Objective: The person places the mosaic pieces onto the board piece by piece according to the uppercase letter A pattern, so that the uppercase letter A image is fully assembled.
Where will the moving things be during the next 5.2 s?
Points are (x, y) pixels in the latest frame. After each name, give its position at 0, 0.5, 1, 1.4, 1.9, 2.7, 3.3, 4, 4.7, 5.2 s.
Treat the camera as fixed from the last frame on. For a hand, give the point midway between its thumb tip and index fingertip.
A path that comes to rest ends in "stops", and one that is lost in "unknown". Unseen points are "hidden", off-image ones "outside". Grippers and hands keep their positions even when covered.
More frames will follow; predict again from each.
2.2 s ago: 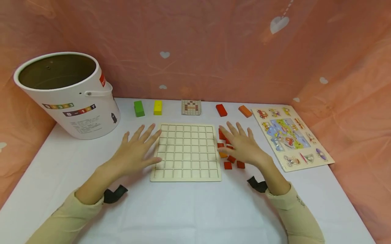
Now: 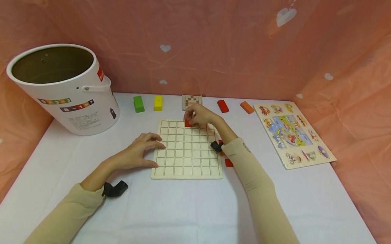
red square mosaic tile: (223, 128) (223, 128) (223, 128) (223, 128) (223, 128) (206, 122) (180, 129) stops
right hand: (184, 122) (184, 124) (198, 119) (220, 127) (220, 129) (202, 122) (176, 127) (178, 128) (223, 133) (225, 137)

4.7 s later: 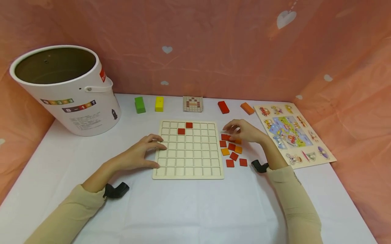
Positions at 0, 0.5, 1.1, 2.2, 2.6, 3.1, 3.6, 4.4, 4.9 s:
red square mosaic tile: (231, 139) (231, 140) (214, 129) (196, 132) stops
red square mosaic tile: (225, 137) (225, 137) (225, 137) (225, 137) (225, 137) (225, 137) (225, 138) (182, 133) (173, 138)
right hand: (224, 134) (226, 138) (212, 128) (194, 131) (212, 129) (221, 136) (221, 138) (180, 131) (170, 135)

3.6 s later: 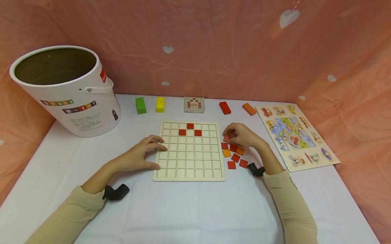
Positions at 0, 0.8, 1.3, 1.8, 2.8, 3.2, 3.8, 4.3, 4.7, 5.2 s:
red square mosaic tile: (227, 139) (183, 134) (174, 139) stops
red square mosaic tile: (224, 146) hidden hidden hidden (224, 145) (225, 145) (184, 144) (177, 145) stops
right hand: (223, 139) (181, 132) (170, 136) (175, 146) (221, 146) (221, 146) (182, 143) (176, 143) (181, 156) (177, 164)

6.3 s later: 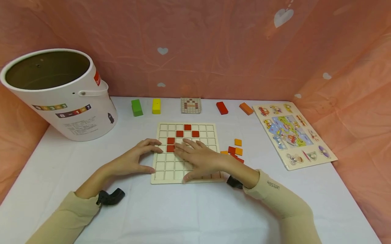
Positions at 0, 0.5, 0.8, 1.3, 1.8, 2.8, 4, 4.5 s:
red square mosaic tile: (232, 150) (232, 150) (231, 150) (231, 152) (229, 149) (174, 156) (170, 156) (170, 157)
right hand: (177, 164) (224, 147) (228, 149) (227, 150) (223, 151) (170, 154) (170, 171) (174, 166)

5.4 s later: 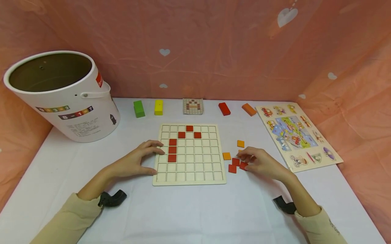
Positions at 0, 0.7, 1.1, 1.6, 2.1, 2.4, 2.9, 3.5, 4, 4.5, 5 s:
red square mosaic tile: (243, 165) (244, 167) (234, 157) (205, 141) stops
right hand: (238, 164) (238, 167) (228, 156) (201, 138) (203, 140) (203, 141) (203, 143) (226, 153) (233, 162) stops

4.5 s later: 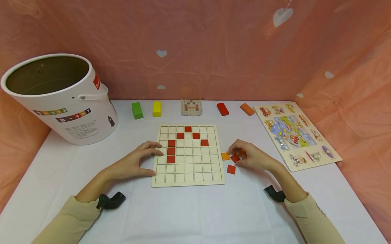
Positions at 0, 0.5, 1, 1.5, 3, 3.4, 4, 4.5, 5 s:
red square mosaic tile: (235, 158) (235, 159) (234, 153) (208, 149) stops
red square mosaic tile: (231, 169) (231, 169) (231, 169) (231, 169) (231, 169) (231, 169) (233, 171) (214, 158) (207, 158)
right hand: (229, 159) (230, 160) (227, 155) (204, 148) (214, 165) (227, 170) (226, 171) (210, 156) (204, 156)

